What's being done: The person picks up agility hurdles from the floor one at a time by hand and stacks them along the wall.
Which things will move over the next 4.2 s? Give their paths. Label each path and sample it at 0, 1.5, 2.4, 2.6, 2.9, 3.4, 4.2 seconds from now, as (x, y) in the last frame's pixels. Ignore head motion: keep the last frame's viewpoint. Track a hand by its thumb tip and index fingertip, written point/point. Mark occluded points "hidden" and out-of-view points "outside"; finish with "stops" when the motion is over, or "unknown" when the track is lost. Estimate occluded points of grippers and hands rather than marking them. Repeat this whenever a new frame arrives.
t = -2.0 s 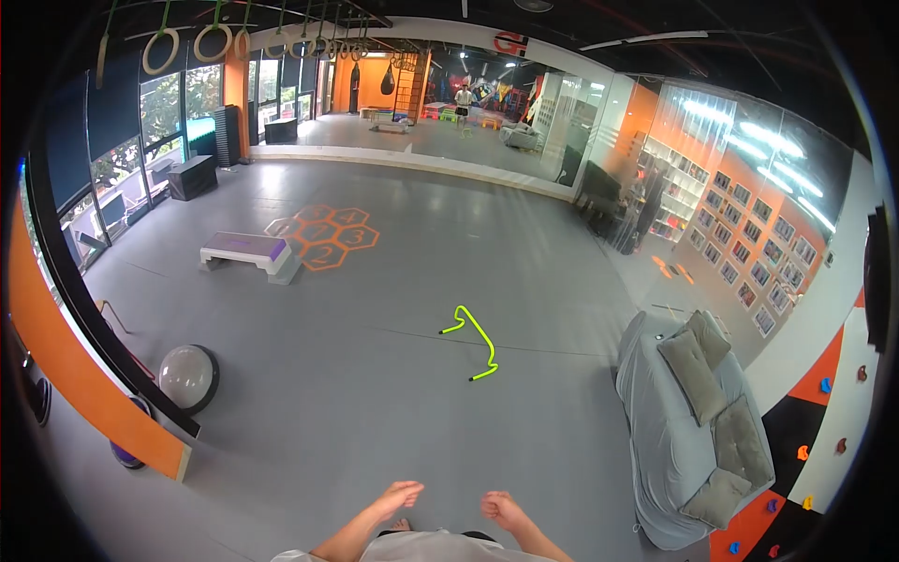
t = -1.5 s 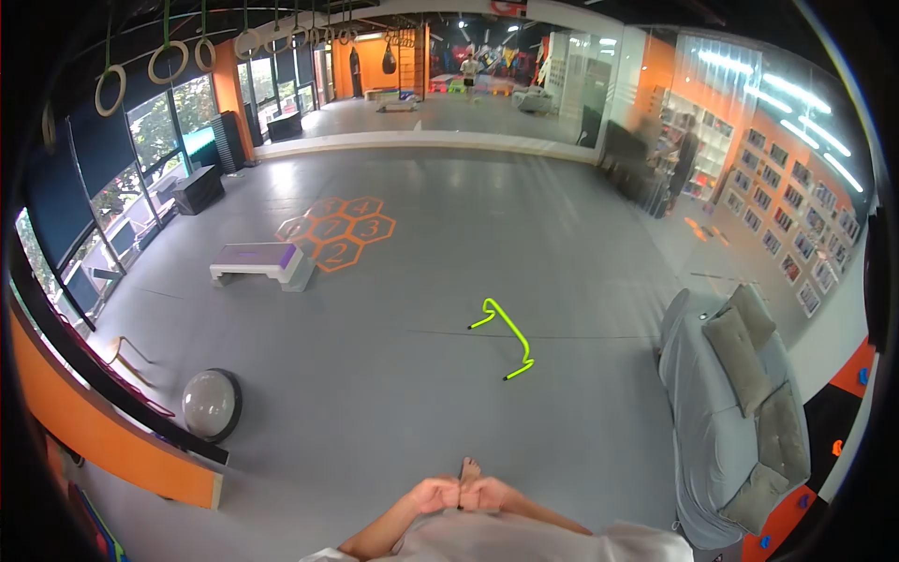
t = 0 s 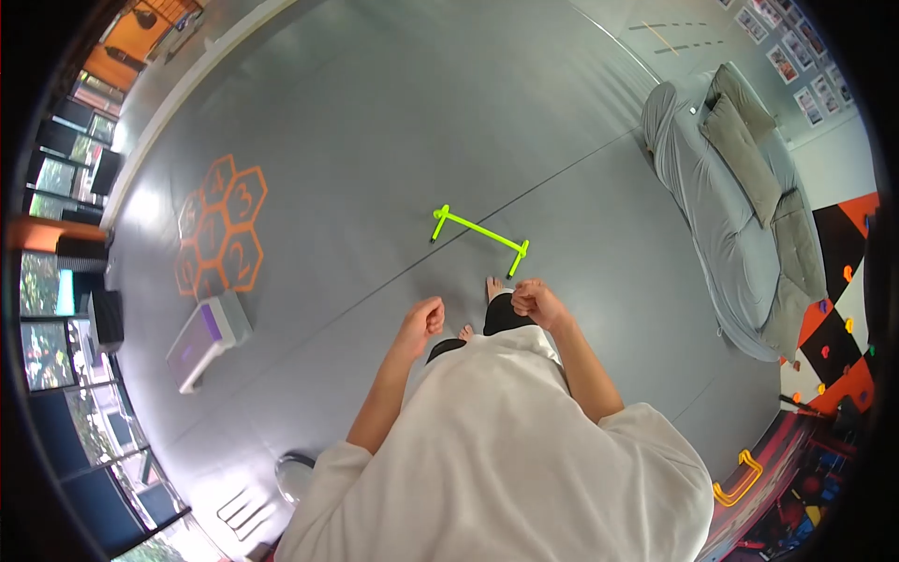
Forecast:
lime green agility hurdle: (482, 230) (467, 110) (384, 52) (388, 38) (397, 38) (510, 213) (639, 472)
left hand: (438, 297)/(435, 315) (458, 95)/(460, 99) (374, 53)/(371, 52) (368, 32)/(365, 28) (360, 34)/(363, 31) (453, 32)/(481, 48) (712, 388)/(703, 371)
right hand: (517, 290)/(534, 296) (490, 117)/(497, 115) (411, 59)/(416, 58) (437, 53)/(438, 57) (462, 59)/(467, 57) (511, 415)/(501, 417) (530, 553)/(533, 538)

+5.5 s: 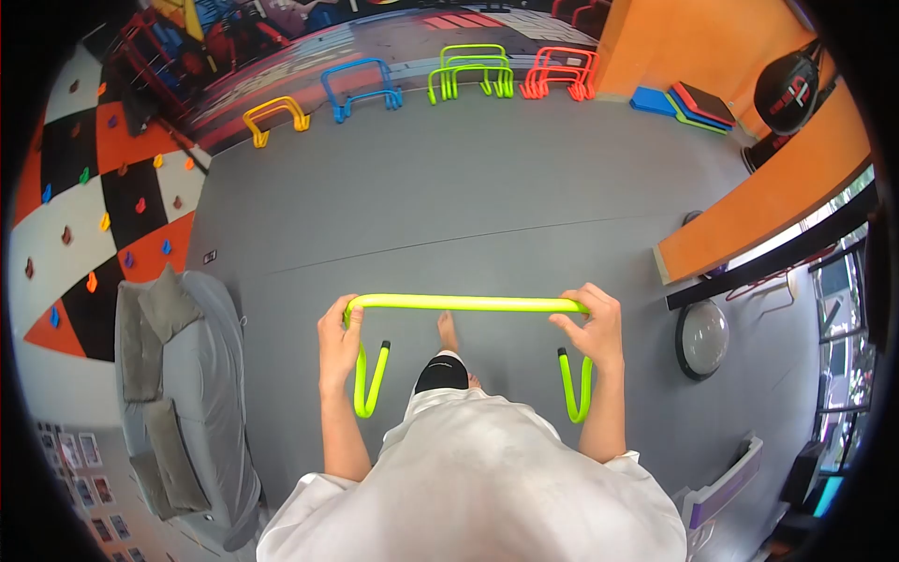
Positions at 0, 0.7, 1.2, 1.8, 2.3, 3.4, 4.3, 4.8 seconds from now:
lime green agility hurdle: (466, 303) (516, 124) (530, 89) (536, 52) (522, 20) (487, 73) (477, 76) (476, 75)
left hand: (359, 304)/(357, 303) (446, 116)/(443, 123) (509, 80)/(490, 81) (518, 56)/(507, 59) (502, 25)/(498, 27) (474, 72)/(473, 73) (461, 75)/(459, 78) (460, 75)/(458, 77)
right hand: (555, 314)/(566, 299) (579, 142)/(590, 142) (573, 105)/(578, 107) (556, 48)/(554, 48) (539, 15)/(542, 16) (502, 74)/(502, 75) (492, 75)/(493, 76) (491, 74)/(492, 75)

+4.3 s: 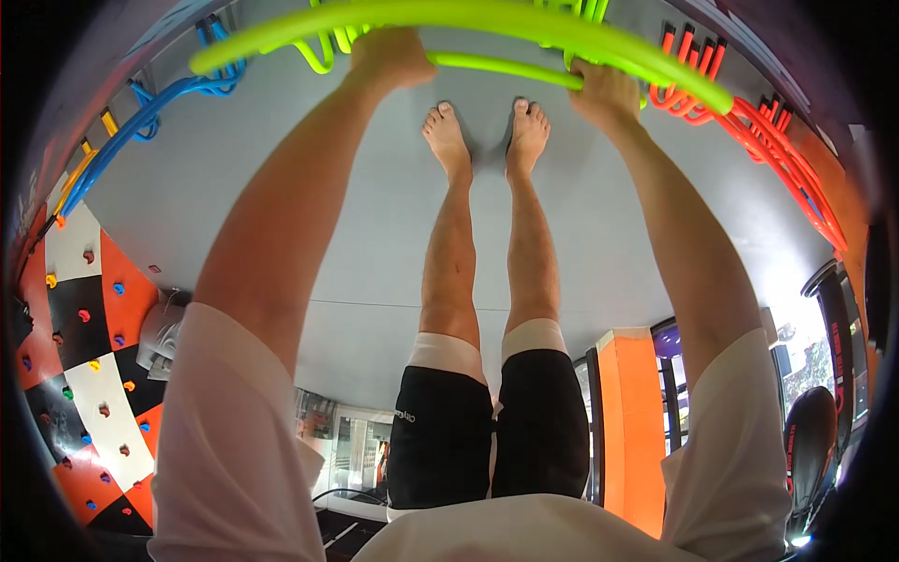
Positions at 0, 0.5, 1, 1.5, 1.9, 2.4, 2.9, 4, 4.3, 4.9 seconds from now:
lime green agility hurdle: (503, 66) (500, 50) (500, 43) (498, 46) hidden hidden hidden hidden hidden hidden
left hand: (411, 66)/(406, 56) (413, 51)/(403, 51) (417, 40)/(405, 38) (416, 51)/(408, 47) unknown
right hand: (578, 83)/(579, 78) (579, 65)/(581, 64) (577, 58)/(579, 54) (581, 59)/(585, 60) unknown

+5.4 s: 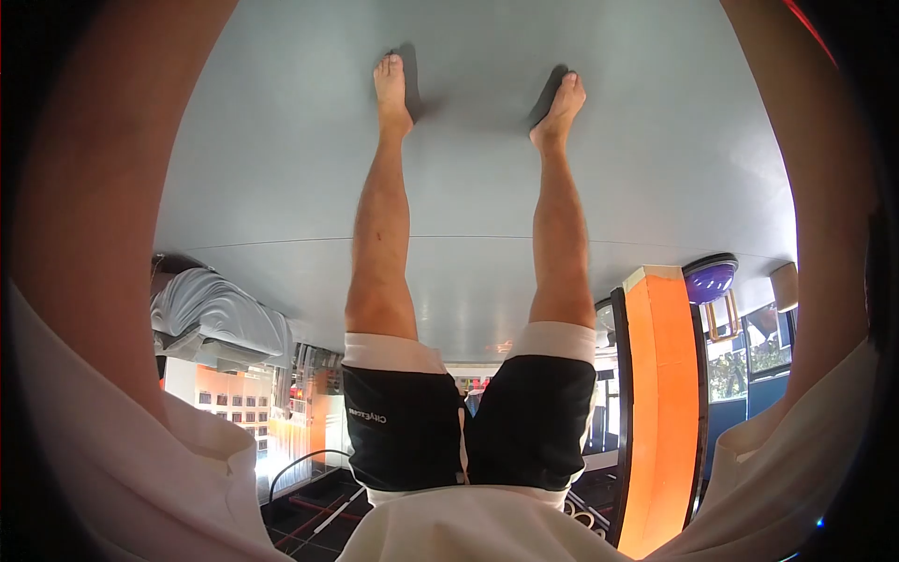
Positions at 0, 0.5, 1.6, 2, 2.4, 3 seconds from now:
left hand: (398, 57)/(391, 59) (405, 57)/(392, 53) (401, 71)/(402, 57) (402, 63)/(398, 49) outside unknown
right hand: (571, 79)/(561, 79) (557, 80)/(557, 85) (558, 87)/(556, 97) (568, 88)/(558, 98) (573, 55)/(566, 59) unknown

